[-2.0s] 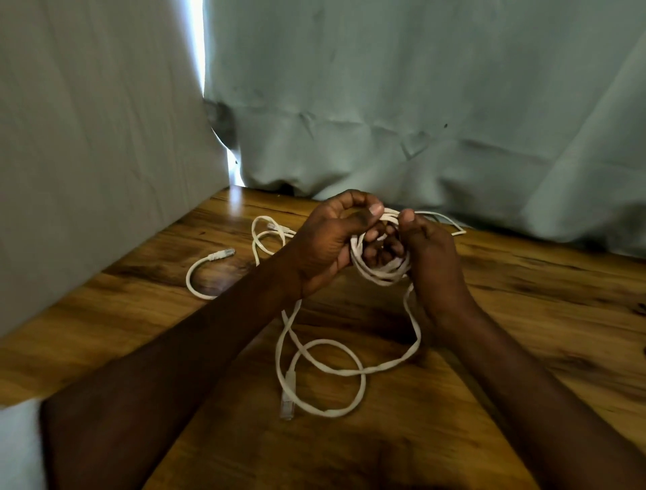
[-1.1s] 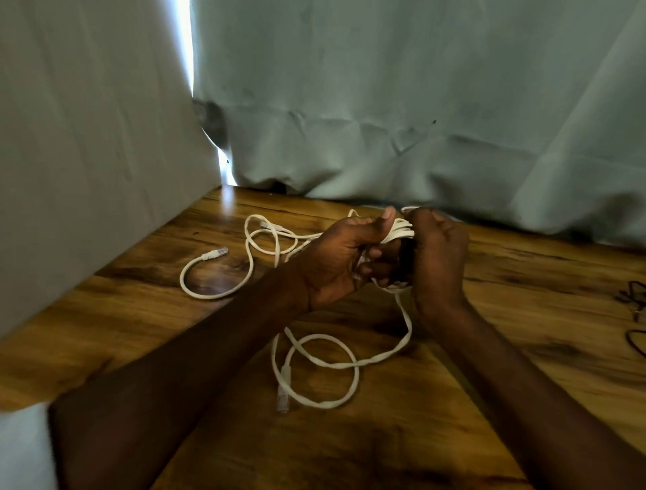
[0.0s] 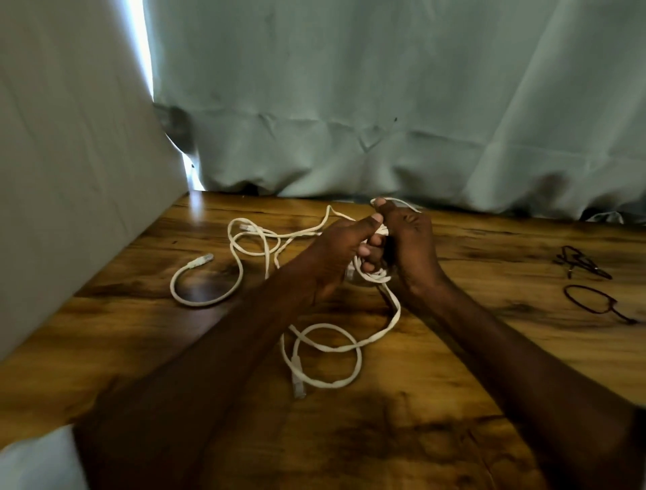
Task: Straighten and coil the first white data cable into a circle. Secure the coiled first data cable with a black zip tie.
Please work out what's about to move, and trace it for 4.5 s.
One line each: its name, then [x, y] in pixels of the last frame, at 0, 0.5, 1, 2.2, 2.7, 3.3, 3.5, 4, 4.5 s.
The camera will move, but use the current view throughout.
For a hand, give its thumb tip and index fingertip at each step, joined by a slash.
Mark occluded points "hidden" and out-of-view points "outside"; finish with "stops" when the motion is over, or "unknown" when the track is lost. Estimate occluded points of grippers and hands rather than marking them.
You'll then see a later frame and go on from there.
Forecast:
coiled white data cable: [372, 254] [423, 249] [541, 269] [507, 268] [371, 208] [373, 204] [383, 210] [383, 208] [377, 211]
black zip tie: [593, 301] [593, 301] [624, 317] [558, 308] [388, 196] [371, 245] [377, 233] [384, 218] [368, 233]
left hand: [379, 215]/[378, 240] [416, 211]/[411, 238] [534, 238]/[547, 268] [494, 233]/[506, 269] [359, 187]/[374, 220] [357, 185]/[376, 216] [373, 185]/[380, 225] [370, 184]/[378, 223] [365, 177]/[363, 205]
right hand: [377, 200]/[372, 218] [538, 228]/[511, 241] [619, 277]/[590, 275] [591, 299]/[613, 301] [407, 191]/[411, 184] [365, 216]/[358, 218] [374, 219]/[372, 219] [389, 205]/[370, 204] [363, 211]/[362, 207]

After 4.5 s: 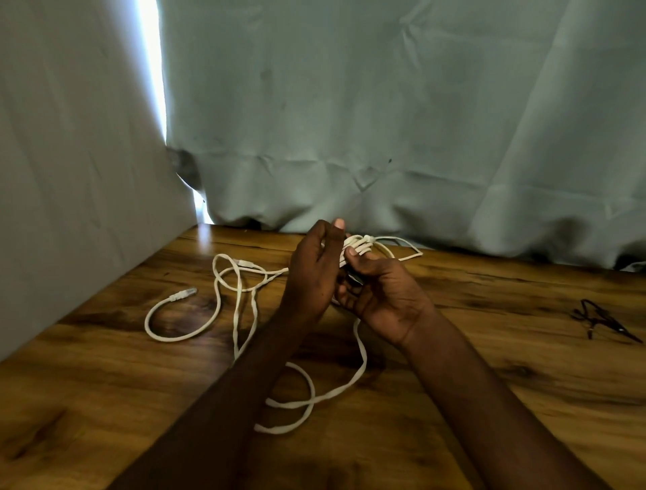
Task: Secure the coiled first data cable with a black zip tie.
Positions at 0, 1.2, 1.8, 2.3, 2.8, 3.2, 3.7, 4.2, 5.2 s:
coiled white data cable: [354, 255] [316, 262] [335, 277] [357, 298] [355, 290] stops
black zip tie: [353, 275] [333, 242] [364, 243] [363, 260] [375, 285] [374, 280] [369, 270] [375, 271] [370, 271]
left hand: [340, 220]/[341, 248] [292, 232]/[309, 241] [315, 238]/[332, 239] [359, 261]/[370, 266] [366, 254]/[364, 256] [367, 251]/[369, 256] [364, 252]/[371, 252] [367, 255]/[373, 252] [363, 255]/[366, 261]
right hand: [341, 253]/[338, 250] [345, 244]/[344, 236] [377, 221]/[363, 223] [369, 244]/[361, 247] [368, 248]/[367, 248] [367, 241]/[368, 240] [379, 241]/[374, 242] [379, 244]/[374, 241] [375, 247]/[369, 242]

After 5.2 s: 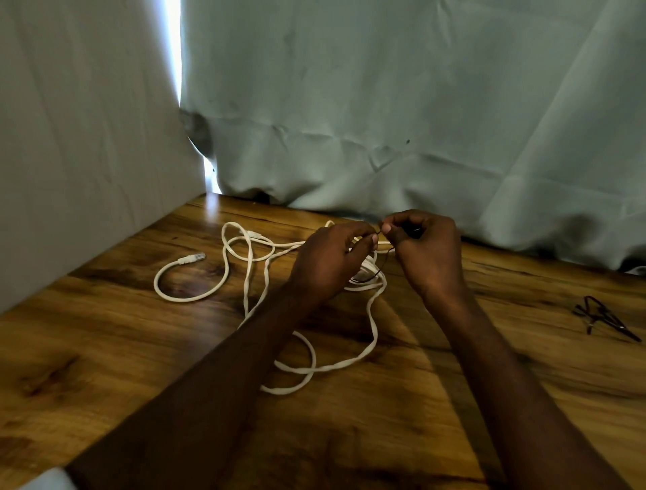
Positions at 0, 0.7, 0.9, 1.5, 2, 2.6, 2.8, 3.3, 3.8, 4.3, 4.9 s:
coiled white data cable: [363, 266] [365, 273] [364, 274] [356, 261] [328, 239] [338, 246] [340, 247] [353, 240] [352, 240] [353, 250] [391, 275]
black zip tie: [382, 249] [376, 246] [378, 242] [387, 219] [333, 240] [334, 227] [336, 230] [355, 219] [346, 224] [361, 230] [393, 250]
left hand: [374, 233]/[376, 240] [379, 229]/[385, 231] [384, 226]/[384, 230] [364, 226]/[364, 231] [312, 195]/[322, 213] [326, 195]/[334, 216] [325, 198]/[329, 223] [341, 222]/[348, 211] [334, 217]/[337, 214] [344, 224]/[345, 224] [386, 254]/[398, 243]
right hand: [387, 226]/[381, 221] [387, 228]/[383, 228] [386, 226]/[384, 226] [441, 196]/[448, 192] [378, 252]/[379, 237] [344, 240]/[336, 238] [353, 248]/[339, 239] [362, 240]/[355, 227] [362, 237]/[355, 240] [382, 212]/[377, 223] [393, 240]/[395, 247]

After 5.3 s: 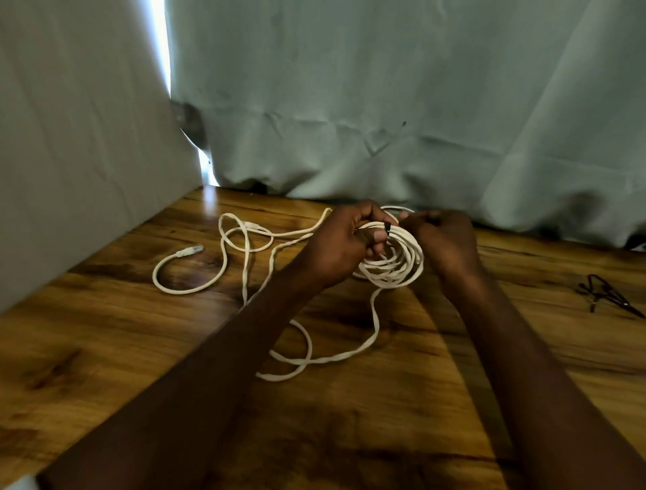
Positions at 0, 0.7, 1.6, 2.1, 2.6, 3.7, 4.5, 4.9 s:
coiled white data cable: [391, 256] [365, 239] [379, 259] [389, 254] [370, 241] [354, 247] [368, 245] [365, 246]
black zip tie: [388, 227] [353, 218] [386, 222] [393, 233] [371, 213] [346, 219] [374, 217] [372, 224]
left hand: [376, 235]/[385, 231] [351, 225]/[358, 222] [372, 240]/[369, 221] [379, 238]/[392, 226] [354, 220]/[367, 204] [354, 222]/[351, 216] [368, 232]/[366, 220] [372, 237]/[367, 225]
right hand: [400, 218]/[400, 227] [377, 224]/[367, 199] [380, 217]/[381, 211] [382, 222]/[378, 224] [376, 225]/[373, 206] [355, 232]/[349, 220] [377, 210]/[378, 204] [383, 213]/[382, 213]

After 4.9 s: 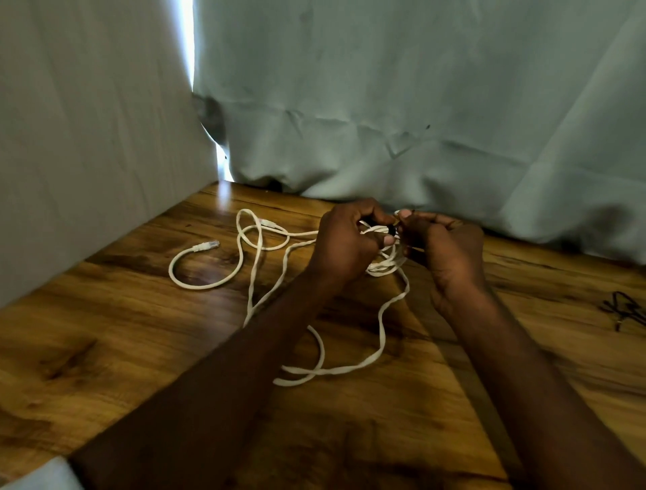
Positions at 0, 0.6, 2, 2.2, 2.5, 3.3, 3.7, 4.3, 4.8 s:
coiled white data cable: [384, 251] [376, 241] [375, 243] [378, 245] [378, 246] [378, 244] [378, 241] [373, 240] [393, 239]
black zip tie: [393, 228] [386, 221] [387, 224] [390, 226] [389, 226] [384, 224] [386, 229] [375, 220] [384, 217]
left hand: [392, 242]/[388, 229] [381, 234]/[381, 222] [376, 229]/[384, 218] [380, 233]/[385, 220] [379, 233]/[387, 217] [379, 226]/[385, 212] [386, 228]/[393, 216] [372, 226]/[381, 212] [391, 232]/[383, 213]
right hand: [405, 217]/[403, 217] [401, 223]/[400, 219] [396, 224]/[394, 224] [402, 222]/[400, 225] [398, 214]/[393, 223] [386, 225]/[386, 214] [397, 222]/[396, 228] [379, 222]/[368, 229] [395, 208]/[391, 212]

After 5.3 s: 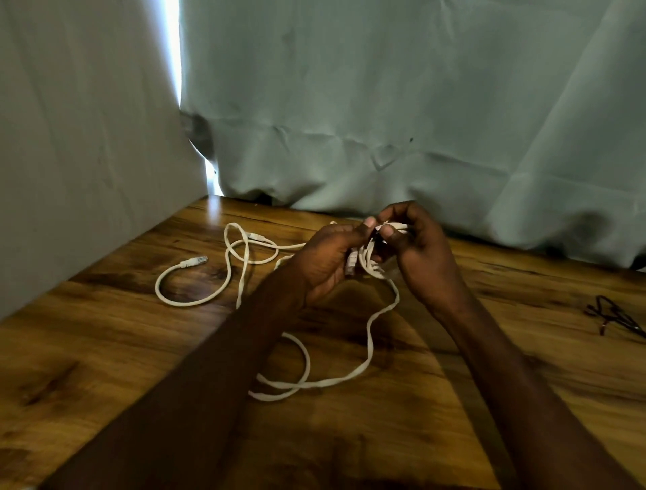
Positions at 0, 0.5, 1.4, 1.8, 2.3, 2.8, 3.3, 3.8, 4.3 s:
coiled white data cable: [376, 250] [379, 252] [375, 242] [370, 245] [354, 245] [358, 244] [353, 244] [363, 229] [368, 239]
black zip tie: [376, 233] [372, 224] [362, 216] [358, 215] hidden hidden hidden [358, 203] [368, 213]
left hand: [375, 225]/[384, 241] [371, 233]/[375, 243] [359, 217]/[359, 214] [357, 215]/[359, 214] [342, 217]/[341, 216] [349, 216]/[347, 218] [347, 221]/[343, 219] [352, 218]/[350, 213] [354, 239]/[350, 229]
right hand: [383, 229]/[379, 224] [383, 224]/[380, 222] [397, 214]/[374, 207] [378, 246]/[368, 207] [340, 286]/[358, 210] [330, 272]/[363, 208] [337, 273]/[359, 210] [387, 234]/[386, 210] [394, 245]/[392, 218]

